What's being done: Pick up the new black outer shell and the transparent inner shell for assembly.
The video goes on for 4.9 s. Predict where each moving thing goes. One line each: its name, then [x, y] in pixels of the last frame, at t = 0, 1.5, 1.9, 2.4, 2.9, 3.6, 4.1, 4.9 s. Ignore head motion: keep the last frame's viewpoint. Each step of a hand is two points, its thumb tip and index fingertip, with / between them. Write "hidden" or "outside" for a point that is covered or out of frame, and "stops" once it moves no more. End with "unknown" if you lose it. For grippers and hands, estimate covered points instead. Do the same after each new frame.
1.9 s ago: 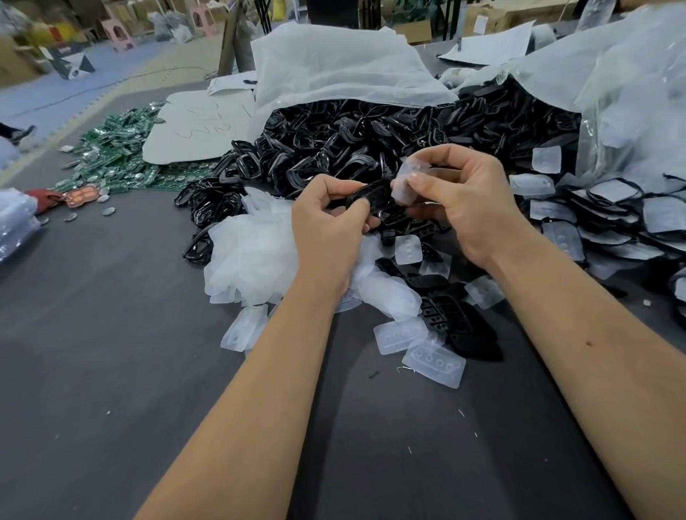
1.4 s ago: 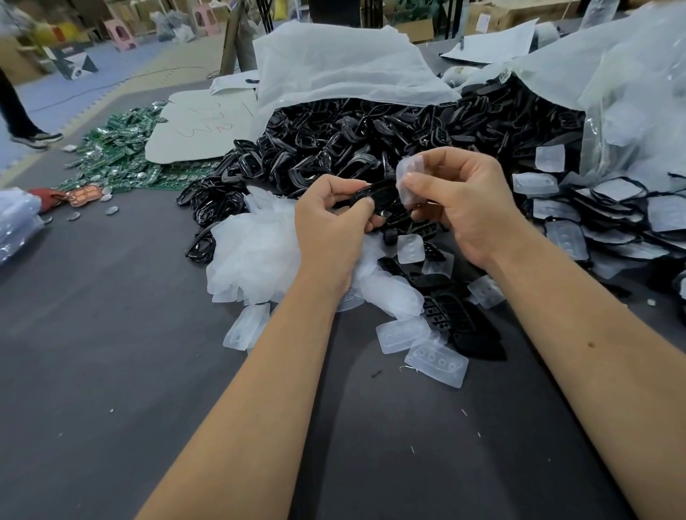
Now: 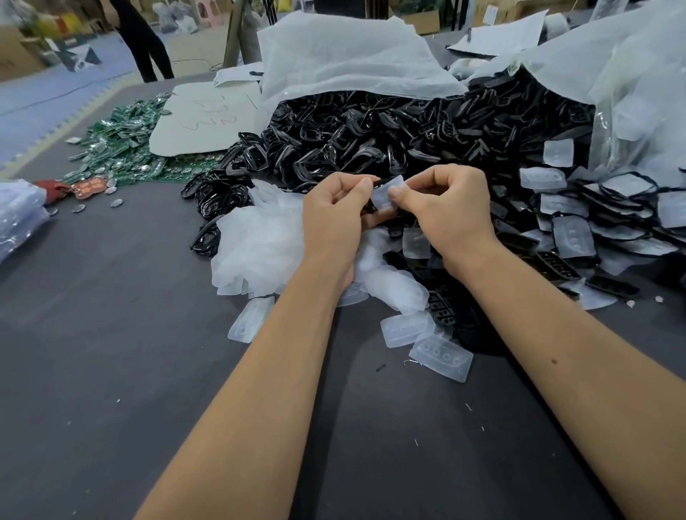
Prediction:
left hand: [365, 189]/[376, 192] [373, 202]/[378, 189] [371, 201]/[378, 187] [371, 201]/[378, 187] [371, 196]/[376, 187] [378, 198]/[380, 187] [377, 194]/[377, 176] [370, 194]/[377, 185]
right hand: [391, 187]/[400, 193] [399, 178]/[406, 192] [402, 181]/[405, 188] [407, 182]/[410, 193] [399, 192]/[405, 185] [401, 188]/[403, 189] [415, 174]/[400, 178] [409, 189]/[401, 185]

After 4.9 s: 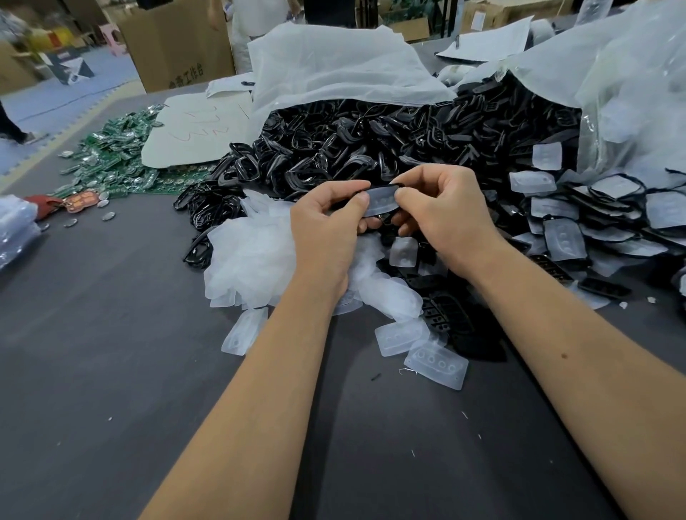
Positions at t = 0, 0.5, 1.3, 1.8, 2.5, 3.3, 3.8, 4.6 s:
black key fob shell: [379, 201] [376, 199] [378, 202] [372, 198] [372, 187] [379, 181] [381, 190] [384, 204]
left hand: [362, 202]/[369, 192] [358, 199]/[368, 187] [366, 204]/[369, 196] [351, 181]/[362, 188] [363, 188]/[369, 191] [373, 197]/[377, 197] stops
right hand: [401, 196]/[393, 192] [397, 194]/[391, 195] [391, 194]/[391, 192] [385, 202]/[381, 193] [393, 197]/[383, 183] [396, 184]/[386, 179] [420, 174]/[403, 161] [389, 193]/[396, 196]

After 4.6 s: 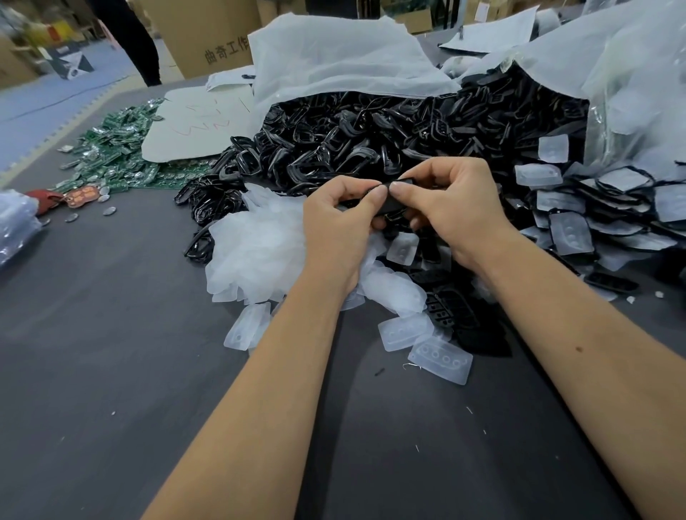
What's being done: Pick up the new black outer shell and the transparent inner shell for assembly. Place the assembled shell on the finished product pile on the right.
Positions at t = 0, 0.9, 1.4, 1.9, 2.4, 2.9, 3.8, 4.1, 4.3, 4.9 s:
black key fob shell: [387, 197] [387, 203] [398, 196] [598, 184] hidden hidden hidden hidden hidden hidden
translucent silicone inner shell: [387, 197] [388, 201] [399, 196] [600, 184] hidden hidden hidden hidden hidden hidden
black key fob shell: hidden hidden hidden hidden hidden [397, 202] [357, 177] [353, 193] [342, 190] [358, 199]
black button insert: hidden hidden hidden hidden hidden [415, 194] [393, 168] [388, 185] [384, 180] [376, 188]
left hand: [379, 195]/[380, 195] [380, 199]/[380, 196] [380, 195]/[384, 190] [577, 175]/[563, 172] [474, 188]/[471, 190] [398, 216]/[391, 192] [353, 169]/[349, 187] [376, 178]/[356, 198] [354, 191]/[356, 195] [367, 195]/[366, 191]
right hand: [392, 187]/[399, 189] [394, 187]/[404, 196] [397, 216]/[400, 182] [581, 197]/[598, 163] [523, 179]/[517, 165] [445, 202]/[414, 170] [406, 161]/[403, 159] [396, 195]/[395, 177] [398, 198]/[396, 173] [391, 195]/[389, 183]

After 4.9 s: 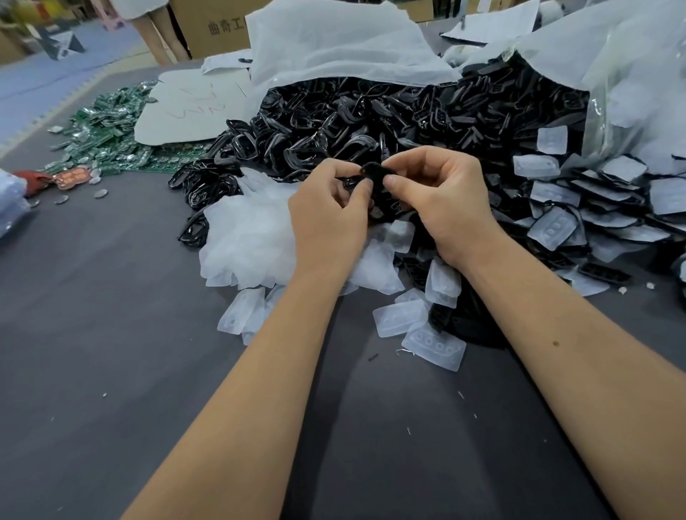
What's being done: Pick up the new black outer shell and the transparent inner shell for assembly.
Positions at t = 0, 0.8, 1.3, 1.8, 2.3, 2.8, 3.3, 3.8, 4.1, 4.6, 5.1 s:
black key fob shell: [356, 185] [356, 190] [364, 191] [376, 186] [374, 188] [375, 187] [376, 184] [376, 187] [363, 178] stops
black button insert: [374, 175] [420, 144] [369, 191] [371, 191] [376, 189] [377, 188] [378, 185] [378, 187] [366, 178] stops
left hand: [365, 182]/[364, 177] [344, 189]/[343, 190] [343, 194]/[353, 186] [346, 191]/[358, 182] [362, 193]/[358, 187] [364, 195]/[359, 183] [365, 188]/[359, 181] [367, 190]/[360, 182] [352, 182]/[343, 178] stops
right hand: [389, 182]/[387, 170] [418, 158]/[419, 159] [381, 182]/[382, 180] [380, 183]/[401, 171] [387, 192]/[387, 184] [417, 161]/[402, 167] [412, 162]/[394, 182] [393, 179]/[394, 166] [383, 199]/[404, 209] [384, 241]/[408, 229] [383, 240]/[393, 226]

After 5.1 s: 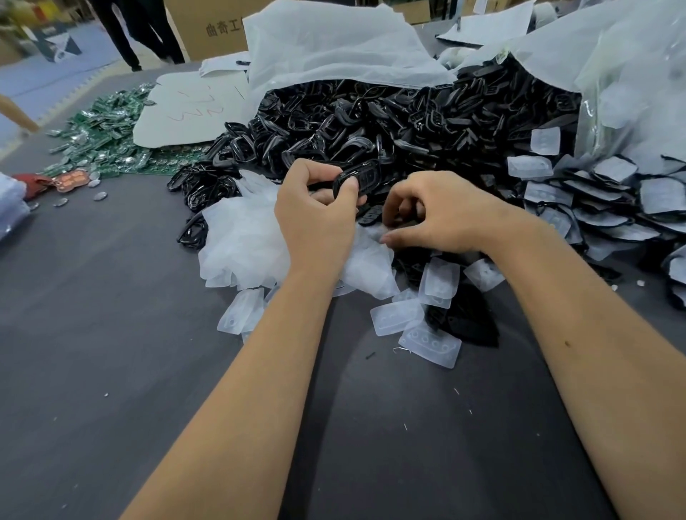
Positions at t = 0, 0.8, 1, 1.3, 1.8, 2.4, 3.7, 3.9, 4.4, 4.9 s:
black key fob shell: [358, 179] [360, 184] [367, 185] stops
translucent silicone inner shell: [394, 231] [381, 182] [377, 182] [375, 186] stops
left hand: [347, 183]/[336, 181] [356, 186]/[349, 184] [348, 179]/[350, 181] [339, 185]/[352, 178] [343, 184]/[357, 179] [347, 185]/[362, 178] [356, 190]/[358, 182] [356, 189]/[358, 182] [354, 187]/[356, 183] [370, 185]/[365, 180]
right hand: [380, 241]/[390, 227] [380, 180]/[379, 173] [378, 176]/[390, 178] [372, 183]/[392, 181] [375, 178]/[402, 190] [377, 181]/[400, 195] [386, 182]/[376, 175] [387, 182]/[379, 176] [399, 157]/[381, 180] [388, 181]/[386, 181]

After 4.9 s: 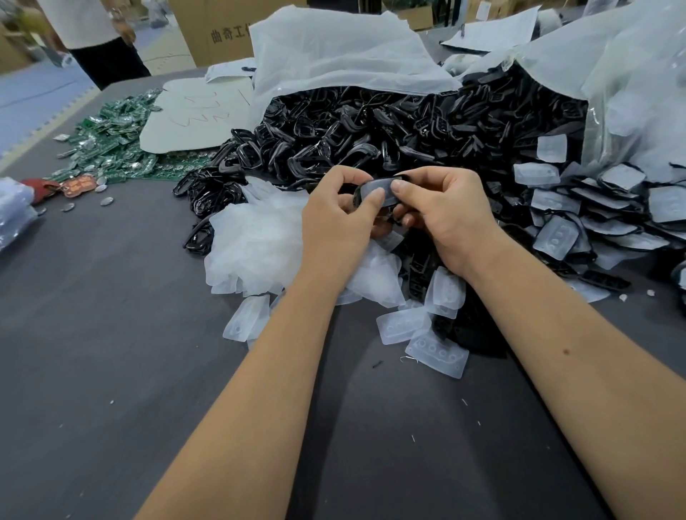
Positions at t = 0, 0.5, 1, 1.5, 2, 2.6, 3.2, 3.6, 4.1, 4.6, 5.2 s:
black key fob shell: [378, 194] [382, 196] [381, 197] [382, 197] [381, 197] [376, 199] [374, 197] [373, 198] [371, 194] [369, 175] [371, 177]
left hand: [376, 192]/[371, 187] [364, 197]/[368, 197] [361, 200]/[365, 201] [372, 201]/[372, 195] [366, 197]/[371, 198] [371, 195]/[369, 200] [366, 193]/[366, 195] [362, 197]/[368, 194] [353, 181]/[364, 192] [360, 180]/[368, 187] [363, 178]/[370, 179]
right hand: [394, 189]/[392, 188] [397, 193]/[390, 187] [394, 191]/[386, 189] [394, 191]/[387, 190] [393, 192]/[386, 191] [394, 185]/[382, 193] [388, 189]/[385, 190] [385, 196]/[390, 193] [386, 196]/[379, 184] [387, 185]/[377, 185] [389, 189]/[385, 168]

